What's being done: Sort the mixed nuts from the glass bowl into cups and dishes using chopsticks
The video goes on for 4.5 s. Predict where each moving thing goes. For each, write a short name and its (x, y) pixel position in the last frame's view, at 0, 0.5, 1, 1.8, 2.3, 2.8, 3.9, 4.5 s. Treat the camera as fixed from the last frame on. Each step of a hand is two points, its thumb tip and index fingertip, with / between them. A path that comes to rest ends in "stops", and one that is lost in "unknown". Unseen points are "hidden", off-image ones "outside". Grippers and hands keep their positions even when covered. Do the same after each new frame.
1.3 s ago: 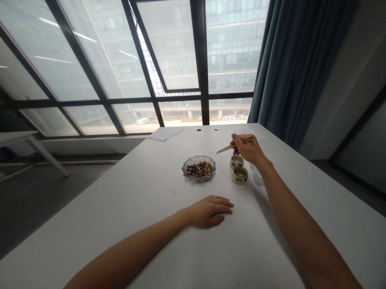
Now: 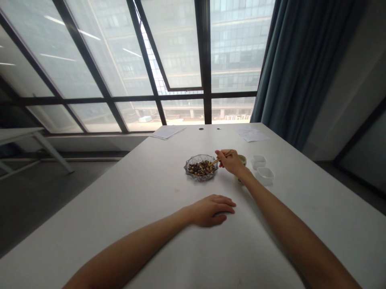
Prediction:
pair of wooden chopsticks: (222, 158) (223, 156) (244, 141) (284, 137) (282, 139) (279, 141) (236, 146) (224, 156)
small dark nut: hidden hidden (222, 150) (256, 150) hidden hidden hidden hidden
right hand: (215, 151)/(218, 160) (218, 146)/(220, 157) (243, 127)/(241, 140) (287, 126)/(280, 135) unknown

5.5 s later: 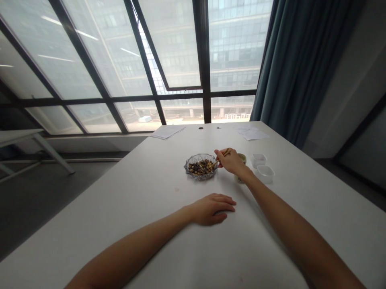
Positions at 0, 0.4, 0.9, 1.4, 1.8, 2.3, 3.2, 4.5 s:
pair of wooden chopsticks: (221, 157) (222, 156) (248, 140) (281, 141) (284, 144) (284, 144) (245, 139) (220, 158)
pale tan nut: hidden hidden (227, 151) (258, 160) (265, 166) hidden hidden hidden
right hand: (213, 151)/(217, 161) (217, 145)/(218, 156) (242, 127)/(242, 139) (271, 127)/(274, 140) (275, 133)/(278, 143) (274, 132)/(278, 142) (241, 124)/(238, 138) (214, 148)/(216, 160)

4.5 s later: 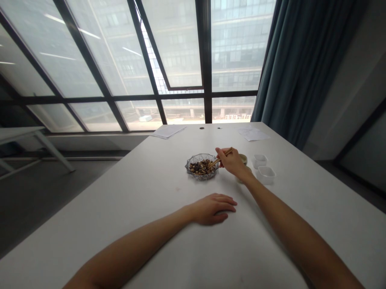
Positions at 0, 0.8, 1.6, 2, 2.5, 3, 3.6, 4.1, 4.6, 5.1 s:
pair of wooden chopsticks: (221, 158) (241, 142) (268, 141) (279, 141) (258, 136) (230, 152) (223, 159) (224, 158) (240, 146) (273, 136)
small dark nut: hidden hidden hidden hidden hidden hidden hidden hidden (221, 158) (248, 148)
right hand: (216, 149)/(217, 160) (241, 128)/(237, 142) unknown

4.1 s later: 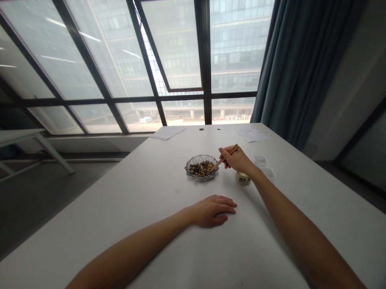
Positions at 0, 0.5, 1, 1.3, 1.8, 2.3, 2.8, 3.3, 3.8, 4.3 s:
pair of wooden chopsticks: (224, 159) (239, 147) (273, 137) (277, 138) (279, 142) (274, 137) (245, 142) (224, 160) (223, 160) (237, 148)
small dark nut: hidden (221, 159) (248, 149) (254, 152) (261, 157) hidden hidden hidden hidden hidden
right hand: (219, 148)/(221, 160) (236, 135)/(236, 147) (270, 125)/(268, 136) (277, 128)/(274, 136) (277, 133)/(276, 136) (273, 128)/(271, 136) (241, 130)/(240, 141) (216, 152)/(221, 160) (217, 151)/(221, 160) (231, 137)/(232, 148)

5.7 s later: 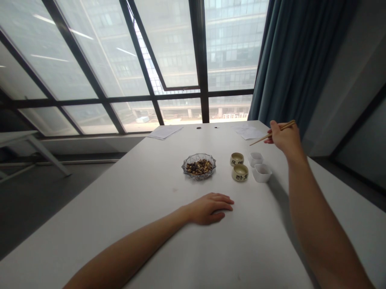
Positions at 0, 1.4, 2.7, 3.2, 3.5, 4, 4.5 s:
pair of wooden chopsticks: (272, 133) (223, 154) (240, 140) (273, 132) (279, 135) (275, 139) (271, 133)
small dark nut: hidden hidden (217, 152) (245, 143) (257, 149) hidden hidden
right hand: (269, 122)/(270, 130) (215, 145)/(218, 155) (235, 127)/(235, 140) (271, 116)/(267, 129) (280, 124)/(277, 130) (275, 126)/(277, 130) (270, 120)/(267, 130)

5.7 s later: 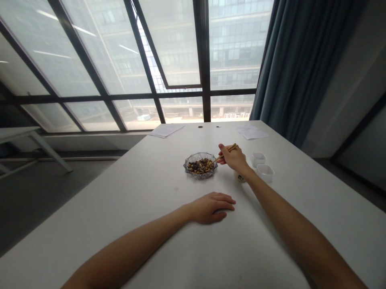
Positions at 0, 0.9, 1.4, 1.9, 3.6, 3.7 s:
pair of wooden chopsticks: (224, 154) (226, 153) (247, 139) (299, 135) (223, 155) hidden
pale tan nut: hidden hidden (221, 152) (262, 154) hidden hidden
right hand: (217, 144)/(219, 155) (221, 141)/(222, 152) (246, 122)/(244, 137) (295, 120)/(290, 134) (216, 147)/(219, 157) unknown

